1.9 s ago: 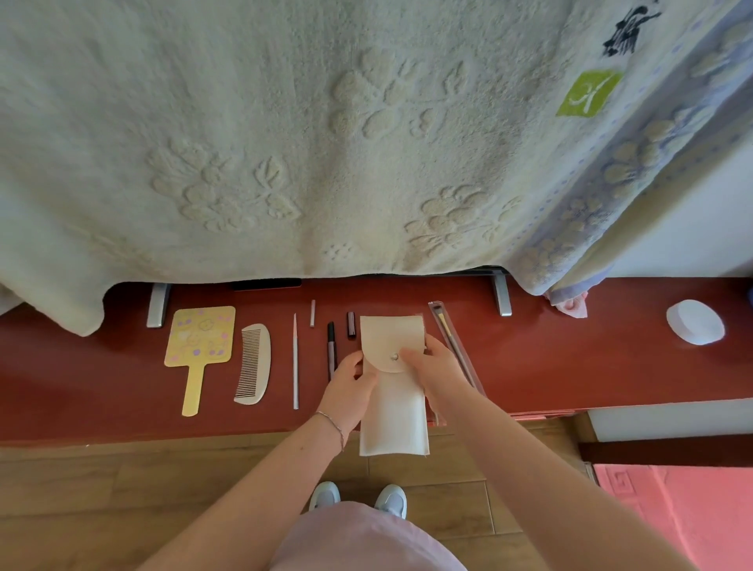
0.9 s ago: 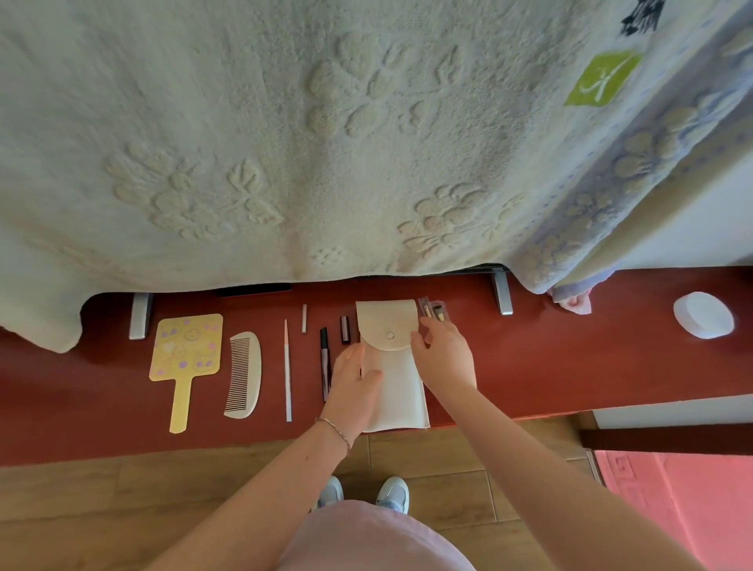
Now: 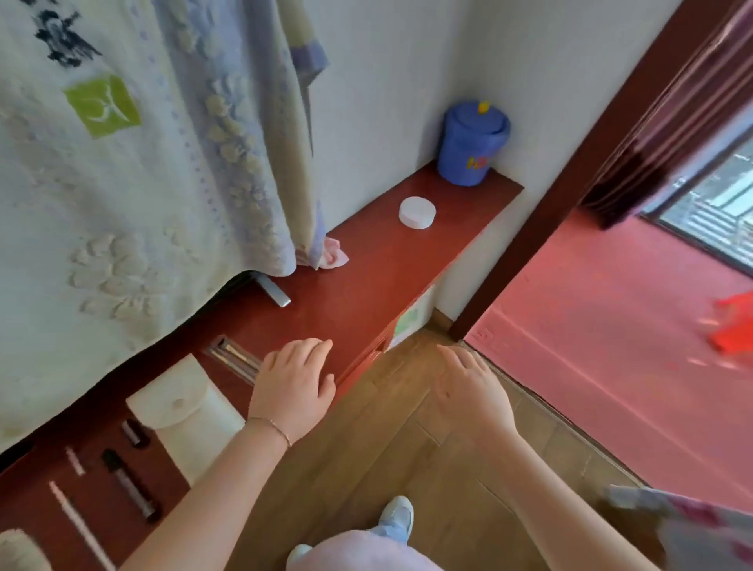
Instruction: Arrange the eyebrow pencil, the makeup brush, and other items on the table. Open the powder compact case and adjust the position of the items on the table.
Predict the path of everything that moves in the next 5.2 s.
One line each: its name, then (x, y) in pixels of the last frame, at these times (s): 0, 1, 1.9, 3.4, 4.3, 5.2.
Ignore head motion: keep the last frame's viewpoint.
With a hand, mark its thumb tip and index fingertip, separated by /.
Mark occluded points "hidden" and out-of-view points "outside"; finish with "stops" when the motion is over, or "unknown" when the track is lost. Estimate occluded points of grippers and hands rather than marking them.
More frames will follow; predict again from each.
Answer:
round white powder compact: (416, 212) (416, 212) (416, 212) (396, 239) (301, 317) (302, 333)
left hand: (328, 380)/(327, 349) (445, 286)/(436, 266) (420, 230)/(403, 217) (366, 245)/(375, 241) (253, 322)/(265, 318) (321, 345)/(279, 324)
right hand: (438, 375)/(437, 345) (525, 293)/(520, 270) (439, 217)/(423, 202) (409, 242)/(378, 221) (313, 264)/(316, 282) (311, 288)/(299, 297)

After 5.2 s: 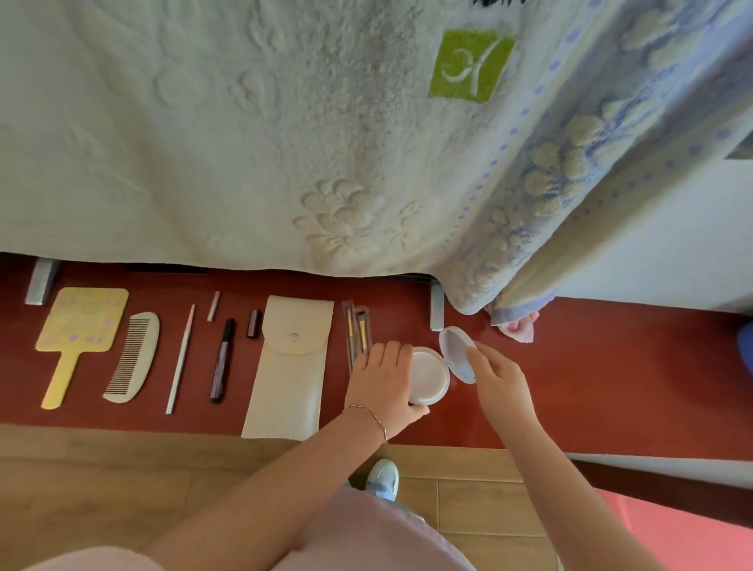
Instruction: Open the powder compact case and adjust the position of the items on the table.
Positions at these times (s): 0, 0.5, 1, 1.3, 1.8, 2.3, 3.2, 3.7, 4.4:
cream leather brush pouch: (289, 366) (289, 366) (289, 366) (289, 366) (289, 366) (289, 366) (295, 362) (307, 354) (306, 355)
wider makeup brush in clear sleeve: (365, 347) (365, 347) (365, 347) (369, 367) (376, 369) (378, 371) (380, 357) stops
left hand: (430, 398)/(413, 343) (430, 388)/(412, 334) (415, 400)/(388, 343) (370, 407)/(363, 364) (381, 411)/(374, 366) (367, 393)/(364, 350) (320, 415)/(315, 368) (331, 405)/(327, 361) (242, 401)/(227, 361)
right hand: (471, 348)/(452, 347) (476, 341)/(460, 353) (481, 340)/(475, 322) (411, 400)/(418, 363) (402, 383)/(398, 330) (367, 403)/(366, 349) (349, 414)/(349, 364) (345, 412)/(344, 361) (300, 384)/(297, 338)

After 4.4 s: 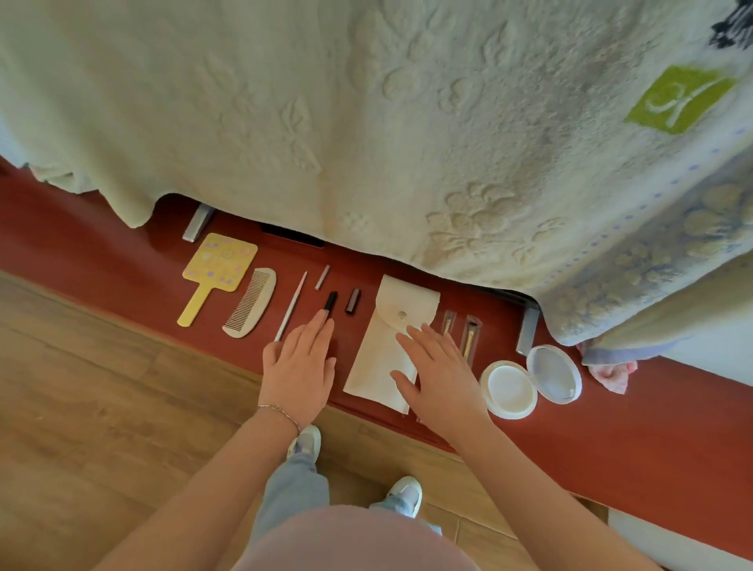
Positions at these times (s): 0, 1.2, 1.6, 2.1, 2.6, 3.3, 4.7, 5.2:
dark eyebrow pencil: (325, 314) (332, 332) stops
small translucent white pencil cap: (322, 277) (322, 277) (322, 277) (323, 278) (335, 292) (330, 290) stops
left hand: (330, 366)/(327, 326) (309, 381)/(331, 355) (311, 378)/(332, 348) (281, 359)/(297, 323) (294, 366)/(310, 328) (288, 360)/(303, 322) (304, 382)/(323, 361) (304, 380)/(325, 359)
right hand: (391, 363)/(394, 322) (360, 307)/(362, 286) (361, 318)/(366, 291) (316, 287)/(320, 259) (322, 311)/(332, 289) (322, 296)/(321, 269) (356, 304)/(353, 277) (353, 305)/(352, 272)

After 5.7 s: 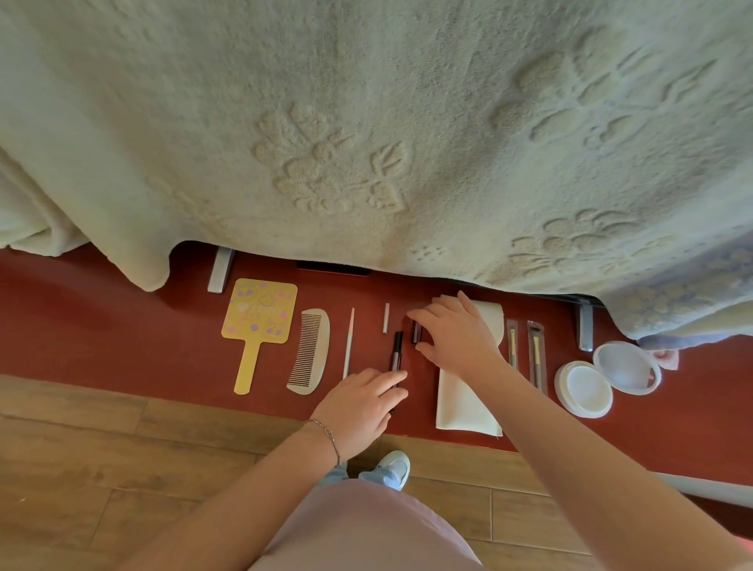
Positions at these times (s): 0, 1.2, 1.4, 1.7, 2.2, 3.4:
left hand: (387, 425)/(405, 399) (357, 397)/(365, 370) (359, 399)/(366, 369) (359, 400)/(366, 368) (321, 393)/(327, 364) (267, 366)/(274, 325)
right hand: (415, 336)/(406, 306) (374, 322)/(361, 293) (375, 324)/(362, 294) (375, 328)/(364, 293) (380, 317)/(375, 286) (379, 327)/(369, 293)

